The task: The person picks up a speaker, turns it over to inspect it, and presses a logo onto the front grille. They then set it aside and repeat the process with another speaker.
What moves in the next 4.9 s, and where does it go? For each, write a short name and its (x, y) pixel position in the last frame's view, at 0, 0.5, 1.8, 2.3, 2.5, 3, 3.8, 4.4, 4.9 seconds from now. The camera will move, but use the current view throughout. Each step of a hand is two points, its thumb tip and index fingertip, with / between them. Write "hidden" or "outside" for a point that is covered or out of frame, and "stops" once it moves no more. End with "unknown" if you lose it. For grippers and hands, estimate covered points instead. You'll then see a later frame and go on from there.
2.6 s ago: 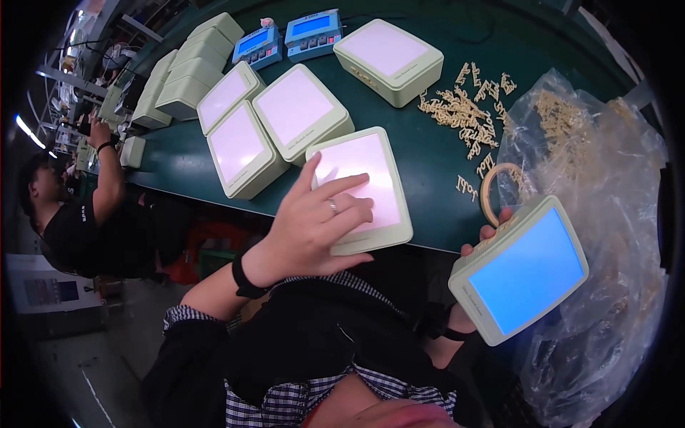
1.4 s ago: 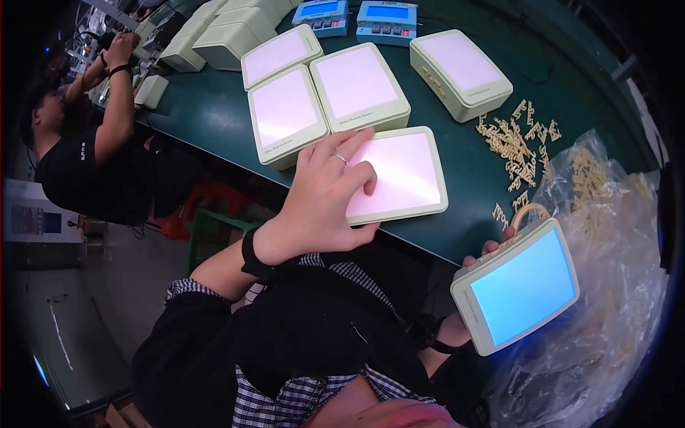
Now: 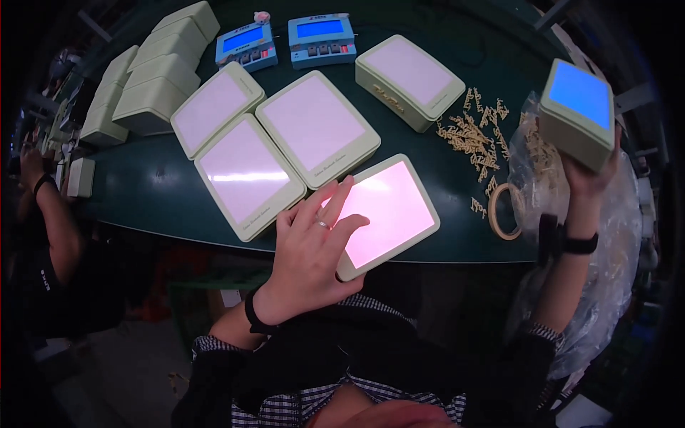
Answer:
pale green speaker: (578, 110) (536, 51) (566, 80) stops
pale green speaker: (377, 216) (384, 219) (451, 232) (527, 261) (529, 272) (494, 241) (497, 185) (533, 275) (514, 265)
pale green speaker: (409, 79) (409, 79) (409, 79) (413, 73) (411, 86) (414, 191) (368, 197) (334, 270) (377, 234)
left hand: (357, 265)/(363, 222) (363, 278)/(358, 233) (422, 303)/(435, 220) (452, 129)/(441, 83) (414, 143)/(421, 112) (402, 259)/(416, 222) (348, 280)/(336, 172) (320, 329)/(330, 276) (363, 300)/(371, 242)
right hand: (614, 124)/(579, 95) (541, 36)/(534, 38) (446, 281)/(421, 221) (532, 282)/(524, 231) (535, 286)/(530, 232) (511, 264)/(495, 215) (526, 219)/(509, 170) (541, 313)/(545, 256) (527, 304)/(529, 256)

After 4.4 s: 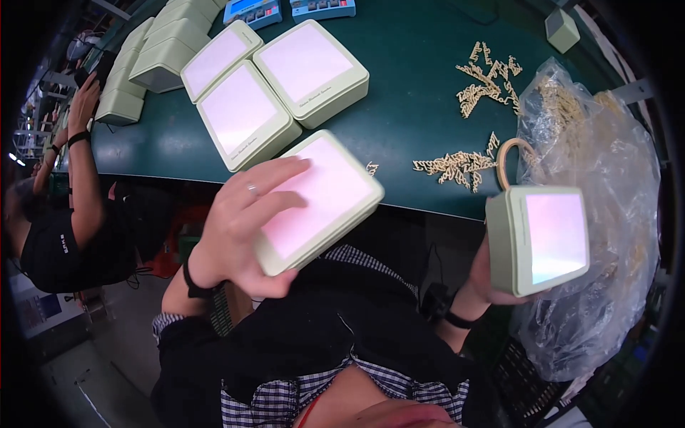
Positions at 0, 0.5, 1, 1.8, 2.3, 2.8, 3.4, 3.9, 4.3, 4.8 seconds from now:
pale green speaker: (541, 240) (520, 227) (554, 151) (536, 5) (536, 22) outside stops
pale green speaker: (312, 203) (355, 163) (346, 156) (342, 155) (346, 152) (349, 148) (345, 155) (346, 154) (381, 174) (462, 181)
left hand: (291, 263)/(302, 202) (333, 230)/(340, 163) (336, 208)/(352, 147) (342, 220)/(364, 156) (347, 209)/(365, 143) (338, 202)/(361, 133) (340, 208)/(346, 134) (342, 211)/(343, 134) (345, 227)/(346, 140) (316, 174)/(289, 87)
right hand: (549, 288)/(556, 221) (534, 276)/(538, 221) (586, 202)/(573, 145) outside (545, 2)/(552, 16) (488, 217)/(498, 93) (401, 224)/(399, 186) (391, 221)/(386, 189) (418, 207)/(412, 171) (500, 230)/(461, 148)

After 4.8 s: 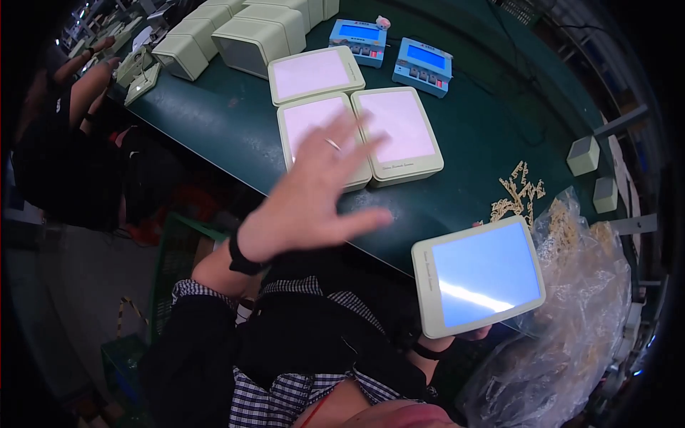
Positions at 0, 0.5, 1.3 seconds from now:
pale green speaker: (397, 133) (429, 136) (490, 150)
pale green speaker: (319, 139) (366, 157) (439, 170)
pale green speaker: (315, 74) (315, 74) (296, 127)
left hand: (380, 236)/(392, 152) (380, 209)/(381, 132) (252, 126)/(279, 100)
right hand: (492, 319)/(481, 247) (511, 321)/(507, 238) (513, 309)/(498, 236)

